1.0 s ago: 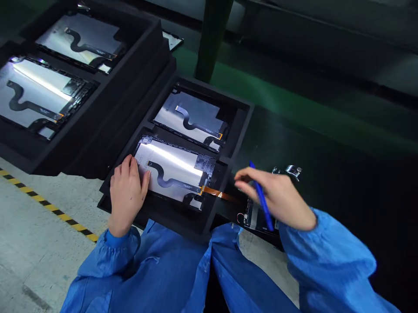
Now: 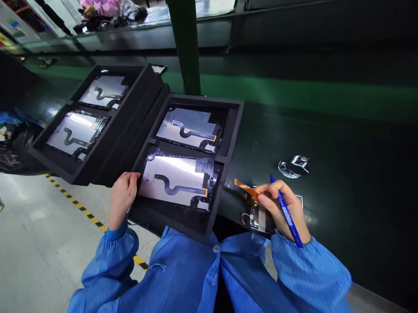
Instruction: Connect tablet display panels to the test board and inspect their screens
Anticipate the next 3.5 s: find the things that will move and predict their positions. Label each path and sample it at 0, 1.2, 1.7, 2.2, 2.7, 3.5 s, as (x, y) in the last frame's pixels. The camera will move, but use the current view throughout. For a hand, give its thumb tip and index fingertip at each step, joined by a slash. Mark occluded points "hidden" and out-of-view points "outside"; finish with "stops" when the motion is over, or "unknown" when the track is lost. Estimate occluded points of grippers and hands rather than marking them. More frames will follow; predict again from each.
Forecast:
blue pen: (286, 211) (313, 214) (297, 225) (295, 228) (292, 231) (290, 230)
tablet display panel: (176, 181) (213, 191) (230, 190) (230, 187) (224, 185) (223, 186)
orange test board flex cable: (248, 189) (272, 201) (259, 201) (253, 204) stops
left hand: (135, 173)/(141, 177) (200, 153)/(197, 145) (230, 186)/(214, 228) (228, 182)/(213, 200) (237, 198)/(234, 204) (239, 200)/(238, 207)
right hand: (257, 193)/(273, 200) (283, 193)/(291, 196) (258, 200)/(269, 202) (251, 203)/(262, 204) (247, 202)/(261, 205) (247, 202)/(261, 209)

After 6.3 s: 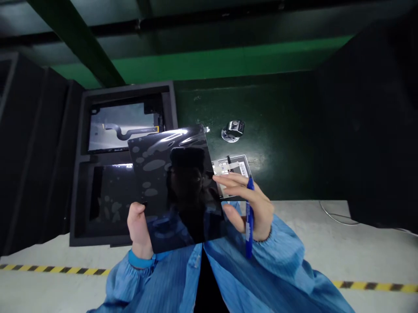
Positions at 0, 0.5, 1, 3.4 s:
blue pen: (250, 217) (221, 217) (257, 232) (212, 188)
tablet display panel: (177, 189) (176, 190) (181, 190) (199, 203)
left hand: (140, 202)/(143, 208) (145, 208)/(156, 179) (146, 208)/(162, 188) (160, 216)/(168, 208)
right hand: (222, 200)/(222, 191) (201, 199)/(201, 194) (226, 201)/(210, 204) (190, 212)/(173, 134)

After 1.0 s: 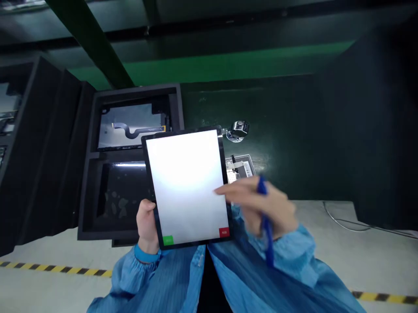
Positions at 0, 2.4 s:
blue pen: (266, 221) (223, 178)
tablet display panel: (187, 187) (205, 199)
left hand: (153, 203)/(169, 184) (167, 211)/(174, 203)
right hand: (234, 193)/(219, 195) (200, 203)/(188, 126)

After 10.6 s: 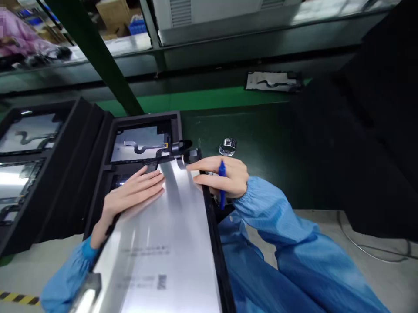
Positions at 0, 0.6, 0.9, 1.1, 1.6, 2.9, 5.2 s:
blue pen: (222, 183) (232, 150) (228, 160) (216, 173) (214, 176) (237, 158) (245, 148)
tablet display panel: hidden (171, 189) (174, 185) (173, 184) (174, 183) hidden (212, 87)
orange test board flex cable: hidden (211, 174) (205, 179) (201, 184) (196, 185) (191, 190) (191, 190)
right hand: (199, 180)/(190, 174) (205, 154)/(218, 143) (202, 169)/(212, 159) (191, 179)/(201, 171) (189, 180)/(200, 175) (233, 147)/(225, 142) (238, 138)/(233, 135)

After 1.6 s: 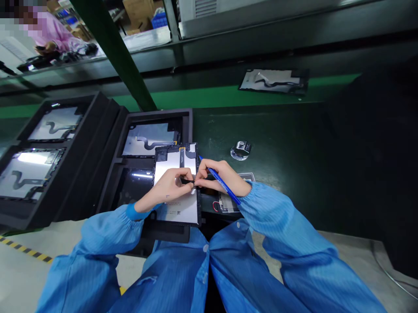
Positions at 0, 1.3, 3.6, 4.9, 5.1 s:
blue pen: (220, 181) (250, 163) (261, 152) (226, 197) (230, 198)
tablet display panel: (176, 184) hidden (230, 82) (189, 89) (189, 89)
tablet display panel: (133, 188) (133, 188) (133, 188) (138, 207) (113, 208)
right hand: (193, 182)/(206, 178) (246, 151)/(238, 145) (253, 141)/(248, 137) (207, 198)/(202, 187) (209, 198)/(207, 192)

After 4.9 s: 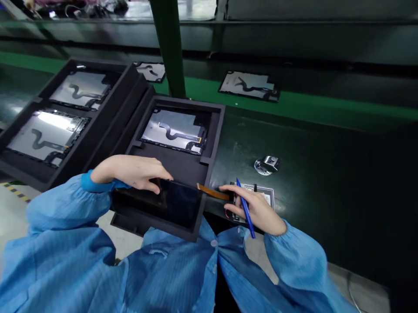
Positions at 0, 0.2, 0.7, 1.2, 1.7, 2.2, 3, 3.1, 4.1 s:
blue pen: (246, 208) (251, 211) (290, 220) (261, 227) (246, 226) (241, 224) (244, 225) (244, 225) (238, 223)
tablet display panel: (160, 200) (143, 200) (198, 178) (201, 176) (200, 175) (202, 174) stops
orange test board flex cable: (213, 192) (221, 193) (244, 195) (232, 200) (218, 200) (215, 200) (216, 200) (217, 200) (213, 198)
left hand: (160, 182)/(160, 174) (139, 194)/(150, 181) (180, 184)/(193, 191) (194, 197)/(190, 205) (196, 179)/(196, 197) (204, 186)/(202, 200) (210, 195)/(202, 196) (206, 192)/(198, 194) (209, 196)/(196, 201)
right hand: (224, 204)/(220, 190) (228, 205)/(226, 198) (266, 197)/(269, 198) (231, 199)/(226, 207) (219, 199)/(217, 209) (213, 200)/(215, 209) (216, 200)/(214, 207) (216, 199)/(215, 206) (213, 199)/(211, 205)

